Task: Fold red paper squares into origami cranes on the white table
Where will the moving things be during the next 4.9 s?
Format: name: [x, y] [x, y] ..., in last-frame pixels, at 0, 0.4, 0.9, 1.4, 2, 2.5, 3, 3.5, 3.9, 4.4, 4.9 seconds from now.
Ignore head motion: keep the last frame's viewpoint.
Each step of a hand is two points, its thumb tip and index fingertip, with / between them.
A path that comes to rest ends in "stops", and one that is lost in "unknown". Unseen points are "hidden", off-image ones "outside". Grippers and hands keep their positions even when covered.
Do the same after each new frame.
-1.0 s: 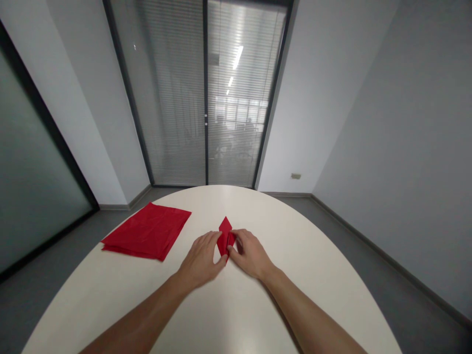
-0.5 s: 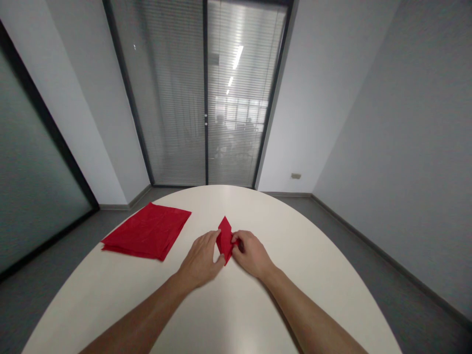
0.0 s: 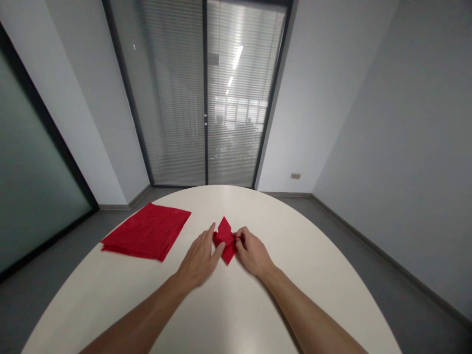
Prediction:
partly folded red origami crane: [226, 241] [228, 245] [228, 248] [226, 247] [229, 247] [231, 248] [231, 249] [230, 248] [226, 249] stops
left hand: [221, 243]/[216, 224] [216, 243]/[217, 237] [214, 241]/[213, 245] [213, 243]/[213, 222] [214, 240]/[214, 240] [220, 243]/[222, 243] [217, 242]/[220, 243] [218, 243]/[219, 241] [215, 241]/[216, 238] [220, 245]/[224, 235] [220, 249]/[228, 241]
right hand: [239, 239]/[237, 239] [240, 235]/[239, 237] [237, 239]/[238, 239] [238, 236]/[239, 238] [237, 236]/[235, 233] [237, 236]/[237, 237] [236, 237]/[236, 238] [236, 237]/[235, 239] [230, 244]/[229, 236] [228, 250]/[230, 241] [232, 244]/[233, 239]

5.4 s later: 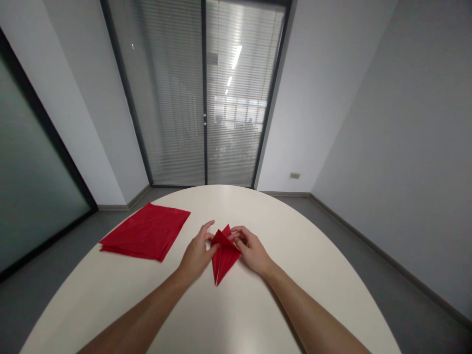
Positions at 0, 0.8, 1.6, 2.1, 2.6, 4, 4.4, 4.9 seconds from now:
partly folded red origami crane: [224, 252] [226, 251] [225, 251] [219, 238] [223, 240] [221, 234] stops
left hand: [217, 243]/[215, 222] [216, 238]/[216, 230] [216, 247]/[221, 238] [213, 248]/[217, 236] [214, 245]/[217, 245] [219, 252]/[225, 241] [220, 255]/[227, 243] [220, 250]/[224, 243]
right hand: [235, 239]/[229, 233] [232, 240]/[230, 235] [229, 245]/[223, 241] [226, 247]/[220, 241] [232, 243]/[226, 242] [242, 243]/[232, 238] [235, 241]/[231, 242] [234, 246]/[228, 246]

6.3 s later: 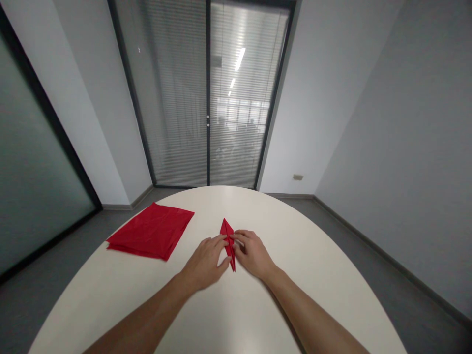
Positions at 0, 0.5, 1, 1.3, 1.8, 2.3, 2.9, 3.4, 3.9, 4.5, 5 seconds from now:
left hand: [228, 257]/[233, 245] [227, 257]/[232, 247] [227, 254]/[233, 242] [229, 254]/[235, 242] [226, 258]/[234, 249] [219, 254]/[236, 247] [220, 254]/[237, 246] [219, 253]/[235, 246] [220, 252]/[232, 245] [220, 247]/[226, 248] [216, 246]/[226, 244]
right hand: [236, 245]/[229, 236] [233, 256]/[226, 236] [231, 272]/[225, 239] [238, 250]/[225, 243] [239, 246]/[232, 245] [239, 244]/[239, 228] [238, 245]/[240, 218] [238, 246]/[238, 220] [241, 246]/[240, 218] [237, 243]/[234, 243] [239, 242]/[234, 237]

